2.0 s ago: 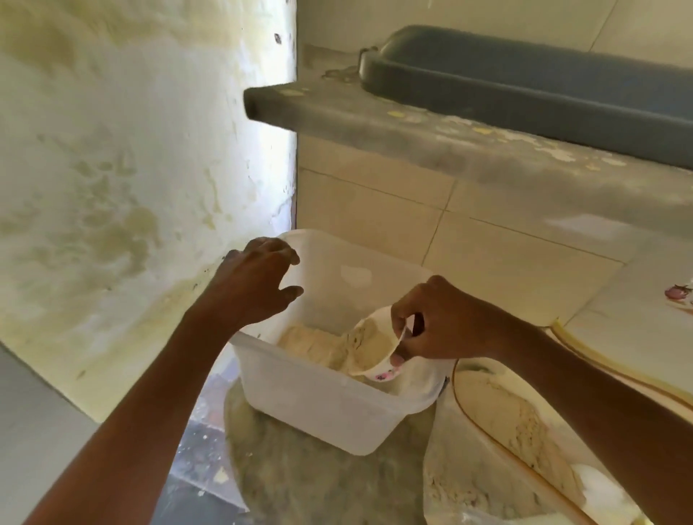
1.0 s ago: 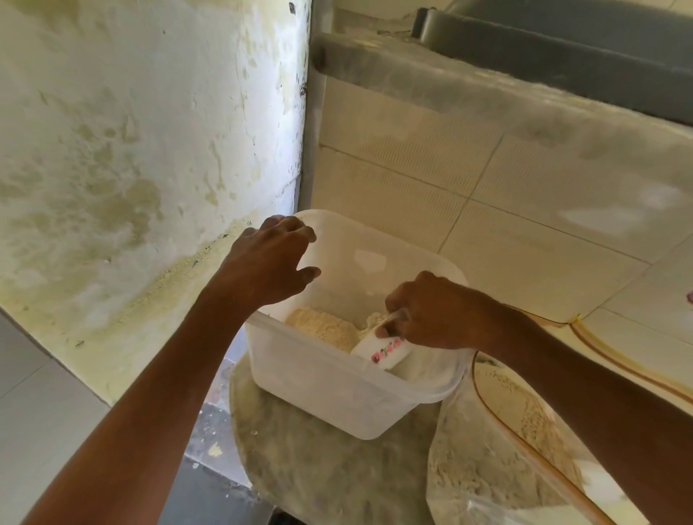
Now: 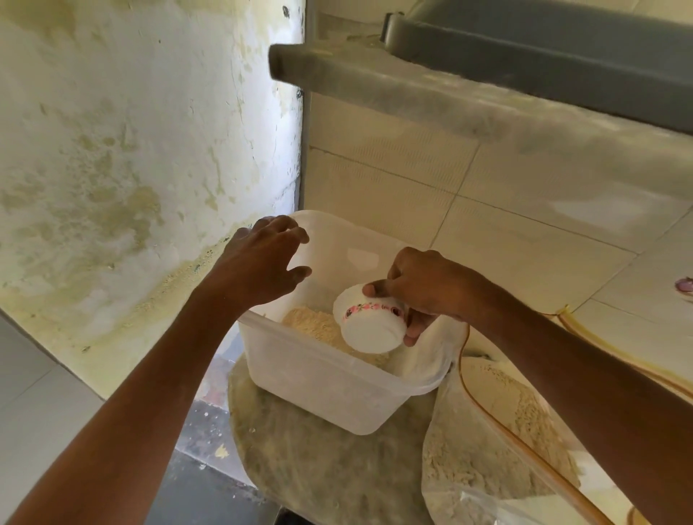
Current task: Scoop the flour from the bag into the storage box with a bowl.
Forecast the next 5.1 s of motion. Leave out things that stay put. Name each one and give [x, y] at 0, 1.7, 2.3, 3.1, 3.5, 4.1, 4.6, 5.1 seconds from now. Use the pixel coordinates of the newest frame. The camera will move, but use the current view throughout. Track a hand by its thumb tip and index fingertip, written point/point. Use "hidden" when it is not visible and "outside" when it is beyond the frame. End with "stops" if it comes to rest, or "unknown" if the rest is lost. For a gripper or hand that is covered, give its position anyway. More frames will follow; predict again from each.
small white bowl with pink floral pattern: [370, 319] [468, 385] [478, 453] [555, 404] [587, 409] [575, 364] [423, 317] [355, 325]
clear flour bag with yellow zipper: [514, 438] [536, 456] [529, 469] [527, 468] [531, 465] [519, 453] stops
left hand: [311, 268]/[305, 236] [471, 343]/[471, 309] [467, 342]/[467, 311] [472, 339]/[472, 313] [482, 348]/[479, 334] [410, 295]/[416, 285] [330, 262]/[336, 253] [322, 233]/[326, 231]
right hand: [362, 294]/[388, 293] [491, 404]/[480, 391] [471, 422]/[459, 416] [570, 453]/[578, 432] [583, 449]/[601, 430] [603, 416]/[597, 389] [432, 365]/[454, 342] [370, 346]/[363, 336]

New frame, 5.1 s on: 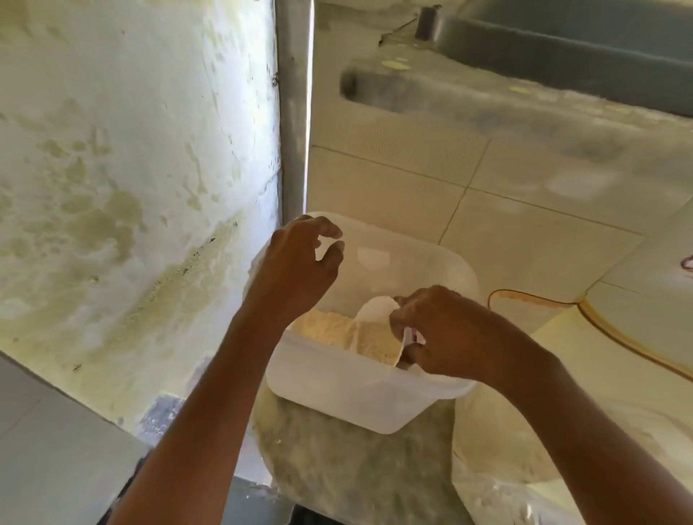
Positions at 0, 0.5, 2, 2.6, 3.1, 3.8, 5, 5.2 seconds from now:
small white bowl with pink floral pattern: [381, 330] [361, 331] [624, 360] [530, 387] [488, 371] [514, 373] [466, 298] [416, 309]
clear flour bag with yellow zipper: [531, 433] [531, 433] [574, 454] [563, 449] [560, 442] [556, 445] [561, 441] [561, 441]
left hand: [341, 239]/[343, 235] [336, 232]/[333, 228] [531, 315]/[522, 310] [497, 333]/[491, 322] [499, 335]/[494, 322] [496, 333]/[494, 307] [344, 255]/[342, 246] [331, 251]/[334, 245]
right hand: [399, 350]/[391, 341] [373, 350]/[361, 332] [676, 370]/[667, 352] [521, 379]/[518, 358] [492, 360]/[503, 356] [522, 384]/[529, 367] [490, 322]/[494, 308] [432, 321]/[436, 310]

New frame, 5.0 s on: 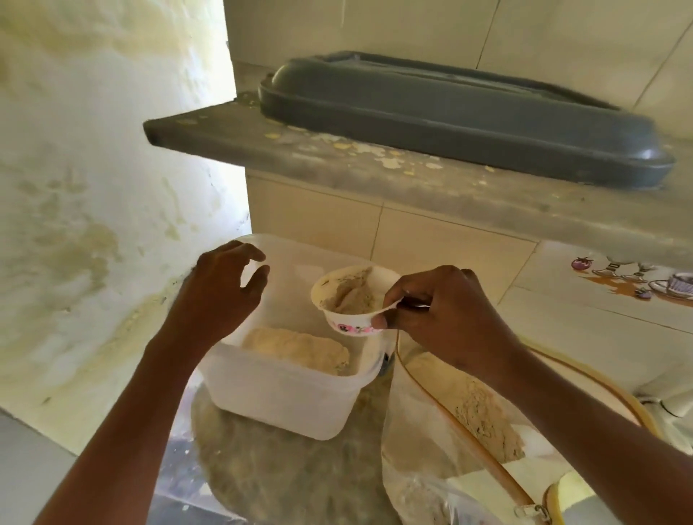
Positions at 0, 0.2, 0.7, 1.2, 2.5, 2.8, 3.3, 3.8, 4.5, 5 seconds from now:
small white bowl with pink floral pattern: [355, 300] [321, 313] [308, 326] [304, 327] [317, 315] [318, 307] [435, 327] [514, 400] [428, 378] [423, 388]
left hand: [264, 269]/[264, 261] [252, 266]/[257, 261] [260, 273]/[259, 261] [262, 271]/[262, 259] [268, 277]/[267, 262] [271, 276]/[269, 261] [367, 284]/[385, 281] [443, 346]/[442, 318] [407, 350]/[415, 294] [403, 345]/[414, 295]
right hand: [375, 320]/[381, 308] [333, 323]/[341, 314] [311, 307]/[329, 321] [312, 305]/[326, 318] [320, 294]/[336, 305] [327, 290]/[340, 298] [473, 316]/[471, 320] [527, 390]/[527, 382] [441, 372]/[437, 371] [426, 390]/[427, 378]

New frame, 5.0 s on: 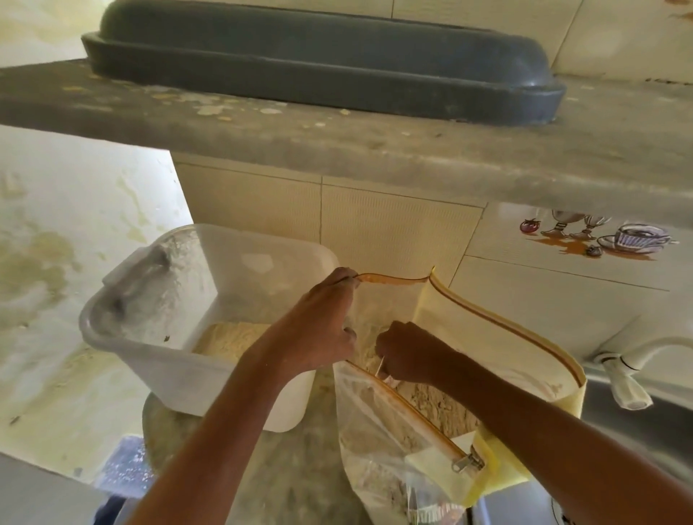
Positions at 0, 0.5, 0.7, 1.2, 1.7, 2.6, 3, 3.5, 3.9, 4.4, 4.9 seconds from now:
small white bowl with pink floral pattern: [381, 368] [386, 347] [393, 341] [378, 302] [259, 282] [256, 336] [240, 289] [318, 290] [405, 319] [433, 374] [384, 380]
clear flour bag with yellow zipper: [435, 404] [437, 406] [438, 404] [419, 397] [419, 397] [419, 397] [419, 397] [419, 397] [419, 397] [437, 411] [437, 402]
left hand: [347, 327]/[358, 273] [355, 312]/[369, 276] [350, 297]/[371, 279] [264, 269]/[273, 242] [184, 274]/[191, 257] [187, 267]/[189, 248] [190, 267]/[194, 249] [209, 277]/[212, 258] [337, 310]/[347, 289] [353, 324]/[351, 275] [349, 324]/[352, 275]
right hand: [384, 369]/[385, 358] [399, 367]/[405, 351] [411, 360]/[420, 342] [402, 320]/[407, 299] [275, 298]/[286, 283] [255, 331]/[262, 319] [251, 307]/[261, 289] [325, 329]/[345, 313] [417, 357]/[433, 339] [441, 373]/[435, 357] [403, 389]/[396, 385]

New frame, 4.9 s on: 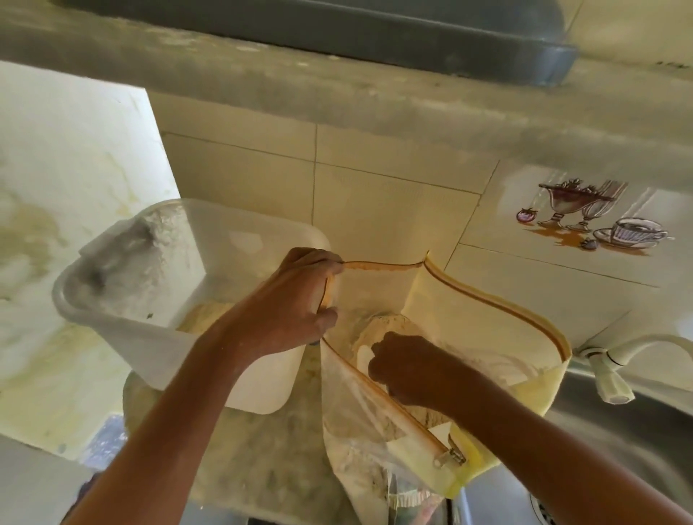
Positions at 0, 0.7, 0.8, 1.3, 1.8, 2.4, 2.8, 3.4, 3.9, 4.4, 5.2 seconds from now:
small white bowl with pink floral pattern: [370, 366] [378, 397] [378, 397] [373, 390] [395, 332] [263, 270] [243, 305] [241, 306] [244, 303] [256, 275] [252, 263]
clear flour bag with yellow zipper: [422, 390] [421, 394] [422, 394] [422, 397] [405, 352] stops
left hand: [336, 308]/[342, 258] [337, 304]/[341, 259] [338, 304]/[340, 260] [338, 302]/[342, 264] [308, 289]/[320, 272] [185, 277]/[191, 271] [157, 274]/[160, 254] [164, 267]/[168, 249] [162, 264]/[166, 247] [195, 239]/[199, 225] [200, 214]/[207, 203]
right hand: [389, 376]/[382, 371] [380, 390]/[384, 393] [376, 393]/[375, 395] [394, 400]/[388, 384] [422, 350]/[428, 334] [278, 283]/[286, 267] [243, 306]/[248, 280] [234, 306]/[237, 279] [240, 300]/[238, 267] [277, 286]/[271, 272] [307, 258]/[287, 254]

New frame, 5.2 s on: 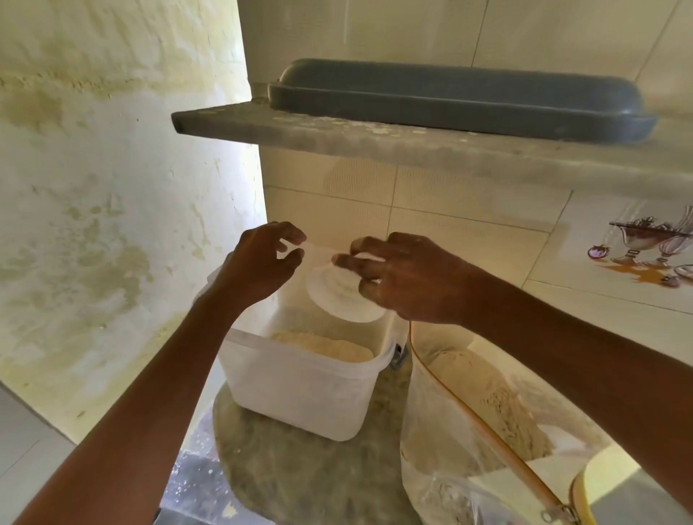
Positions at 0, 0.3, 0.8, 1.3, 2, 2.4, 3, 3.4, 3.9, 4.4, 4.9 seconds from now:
small white bowl with pink floral pattern: [344, 290] [423, 278] [491, 382] [481, 392] [436, 395] [440, 396] [484, 365] [474, 320] [344, 302] [317, 312] [327, 330]
clear flour bag with yellow zipper: [493, 428] [493, 428] [507, 435] [505, 435] stops
left hand: [301, 249]/[307, 240] [362, 263]/[368, 252] [441, 329]/[439, 299] [422, 328]/[430, 297] [418, 330]/[429, 293] [423, 327]/[432, 293] [418, 310]/[423, 293] [362, 296]/[370, 280] [276, 277]/[283, 266] [271, 274]/[276, 267] [272, 274]/[275, 265]
right hand: [393, 287]/[375, 283] [462, 303]/[451, 276] [525, 399]/[510, 376] [481, 389]/[472, 375] [451, 410]/[451, 399] [458, 411]/[459, 400] [498, 394]/[507, 381] [486, 349]/[498, 332] [334, 333]/[355, 303] [331, 316]/[331, 303] [339, 330]/[334, 319]

